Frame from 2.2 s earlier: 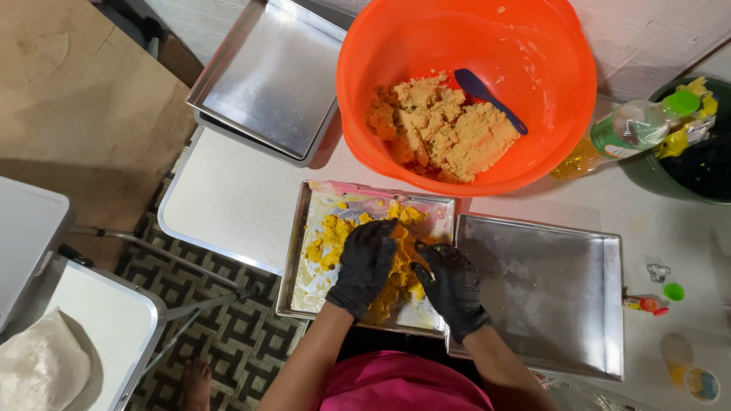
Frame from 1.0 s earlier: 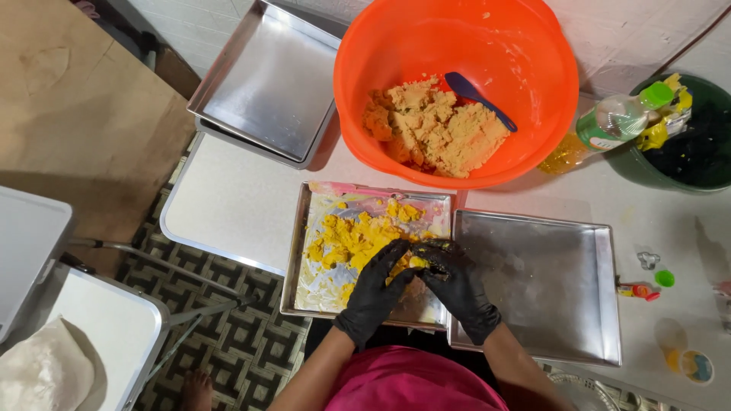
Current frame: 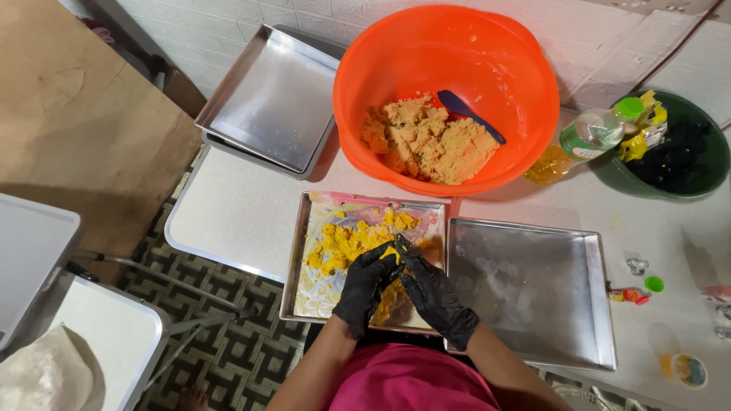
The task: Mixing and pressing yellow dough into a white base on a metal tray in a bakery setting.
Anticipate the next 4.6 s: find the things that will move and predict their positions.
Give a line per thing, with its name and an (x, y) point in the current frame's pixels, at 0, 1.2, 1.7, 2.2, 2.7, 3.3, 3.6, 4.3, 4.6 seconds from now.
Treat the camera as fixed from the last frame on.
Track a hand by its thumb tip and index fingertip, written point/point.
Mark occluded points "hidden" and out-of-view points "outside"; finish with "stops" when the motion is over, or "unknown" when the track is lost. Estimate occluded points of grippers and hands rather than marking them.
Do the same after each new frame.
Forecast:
yellow dough: (361, 245) (361, 245) (361, 245) (361, 245) (361, 245) (361, 245) (361, 245) (366, 262) (368, 264)
left hand: (395, 255)/(391, 245) (400, 264)/(394, 256) (399, 264)/(393, 255) (382, 251)/(380, 239) (380, 252)/(380, 238) (391, 258)/(387, 245) (393, 260)/(391, 250) (341, 247)/(340, 236) (358, 254)/(353, 238)
right hand: (392, 274)/(394, 248) (397, 267)/(397, 241) (415, 259)/(417, 247) (652, 240)/(674, 224) (433, 260)/(415, 245) (410, 268)/(413, 248) (395, 271)/(398, 238) (406, 249)/(404, 233) (393, 256)/(382, 229)

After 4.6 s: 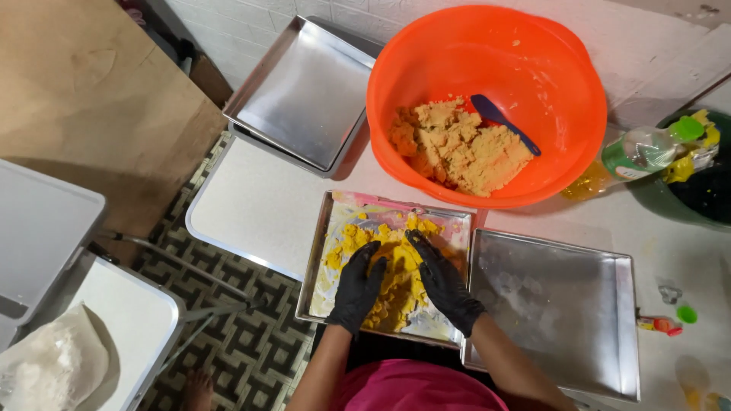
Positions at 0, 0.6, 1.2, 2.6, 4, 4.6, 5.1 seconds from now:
yellow dough: (392, 265) (400, 256) (383, 240) (386, 248) (394, 246) (413, 255) (391, 259)
left hand: (382, 253)/(378, 236) (406, 236)/(410, 220) (461, 249)/(440, 205) (446, 266)/(430, 211) (446, 284)/(418, 230) (424, 265)/(421, 234) (461, 294)/(442, 242)
right hand: (418, 258)/(409, 230) (431, 243)/(426, 228) (484, 245)/(482, 233) (456, 242)/(454, 226) (483, 282)/(485, 259) (488, 260)/(493, 239) (653, 260)/(650, 254)

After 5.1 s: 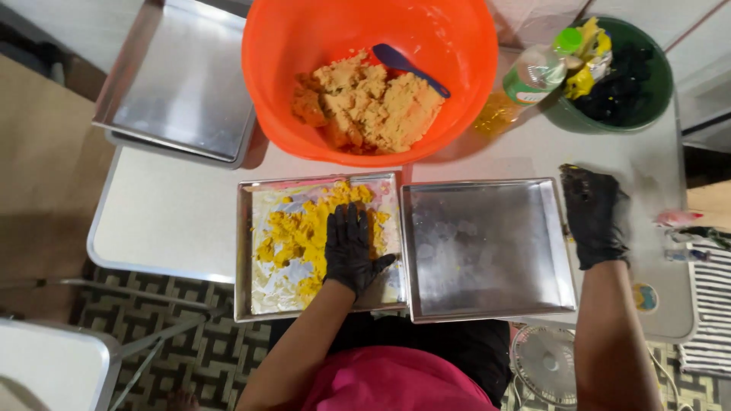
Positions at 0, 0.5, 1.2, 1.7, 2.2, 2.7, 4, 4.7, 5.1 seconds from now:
yellow dough: (320, 237) (317, 241) (325, 215) (324, 231) (310, 227) (312, 226) (308, 232) (311, 226) (313, 223)
small metal cookie cutter: (589, 196) (589, 196) (589, 196) (589, 191) (427, 191) (473, 206) (356, 218) hidden hidden
left hand: (395, 255)/(364, 208) (305, 223)/(298, 202) (370, 243)/(355, 204) (327, 221)/(320, 196) (380, 252)/(356, 216) (406, 229)/(397, 183) (343, 248)/(335, 230) (350, 214)/(337, 216) (351, 215)/(342, 218)
right hand: (560, 178)/(558, 173) (361, 246)/(344, 241) (624, 163)/(628, 159) (584, 199)/(591, 187) (424, 202)/(421, 182) (464, 206)/(466, 188) (349, 232)/(340, 204) (354, 222)/(346, 200) (356, 220)/(346, 197)

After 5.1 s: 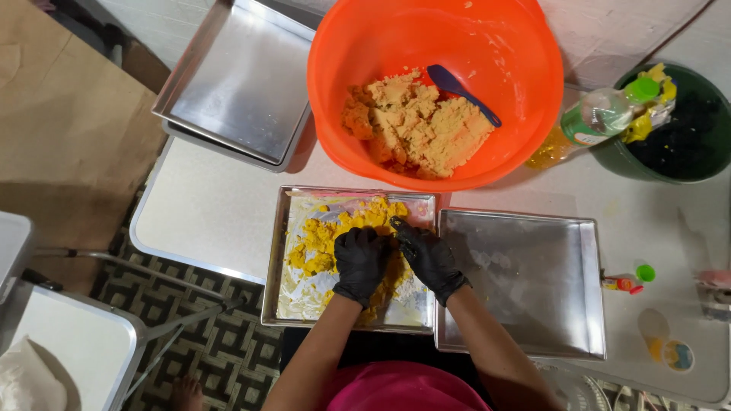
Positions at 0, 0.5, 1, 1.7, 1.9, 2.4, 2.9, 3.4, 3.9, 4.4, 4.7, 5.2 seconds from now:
left hand: (393, 239)/(383, 240) (400, 238)/(381, 235) (396, 235)/(379, 236) (388, 265)/(386, 249) (390, 265)/(386, 243) (393, 261)/(386, 245) (393, 265)/(386, 246) (388, 273)/(368, 238) (390, 274)/(367, 237) (402, 255)/(377, 217) (400, 253)/(377, 210) (394, 254)/(375, 210)
right hand: (396, 244)/(390, 220) (400, 247)/(390, 218) (399, 246)/(384, 215) (404, 241)/(402, 204) (402, 241)/(401, 204) (401, 243)/(401, 204) (395, 231)/(402, 206) (412, 263)/(407, 249) (405, 271)/(397, 261) (414, 250)/(421, 250) (408, 248)/(411, 237) (398, 250)/(395, 232)

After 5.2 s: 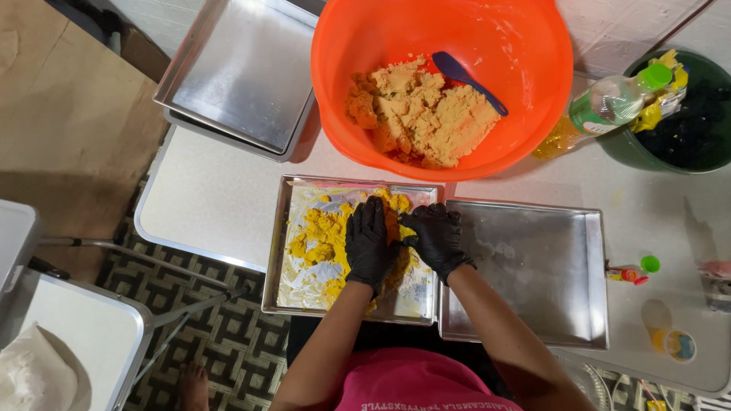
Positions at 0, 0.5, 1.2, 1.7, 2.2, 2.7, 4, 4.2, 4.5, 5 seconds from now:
left hand: (398, 242)/(380, 198) (393, 244)/(382, 200) (394, 246)/(386, 205) (394, 246)/(386, 205) (392, 249)/(386, 207) (395, 250)/(387, 207) (384, 257)/(387, 241) (386, 259)/(389, 245) stops
right hand: (403, 239)/(400, 221) (405, 228)/(405, 214) (399, 246)/(404, 237) (400, 247)/(404, 238) (403, 242)/(409, 240) (405, 249)/(414, 242) (384, 254)/(390, 244) (389, 257)/(396, 247) (390, 257)/(397, 249) (392, 253)/(397, 240)

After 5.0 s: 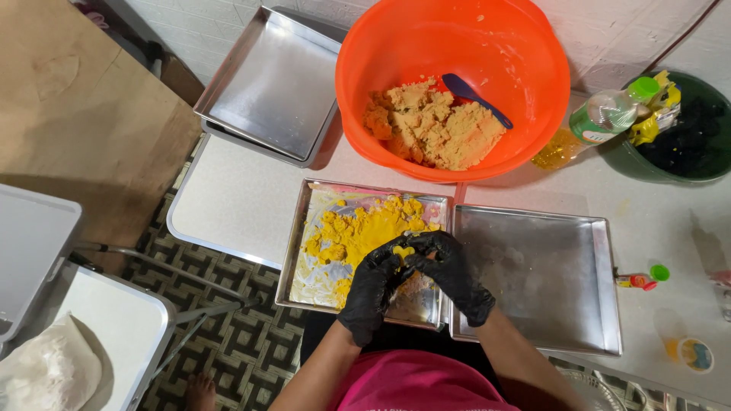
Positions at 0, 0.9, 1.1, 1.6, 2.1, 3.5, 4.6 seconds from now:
small metal cookie cutter: (408, 248) (400, 234) (398, 236) (409, 229) (405, 238) (418, 242) hidden
clover-shaped yellow dough cutout: (403, 253) (390, 247) (389, 249) (398, 245) (392, 249) (410, 260) hidden
left hand: (403, 250)/(406, 237) (384, 240)/(389, 230) (385, 241)/(388, 233) (391, 238)/(395, 230) (384, 246)/(392, 231) (405, 260)/(409, 241) (397, 239)/(393, 227)
right hand: (405, 248)/(410, 237) (418, 257)/(401, 233) (415, 261)/(399, 235) (412, 265)/(406, 232) (409, 265)/(393, 234) (428, 267)/(431, 246) (445, 234)/(413, 219)

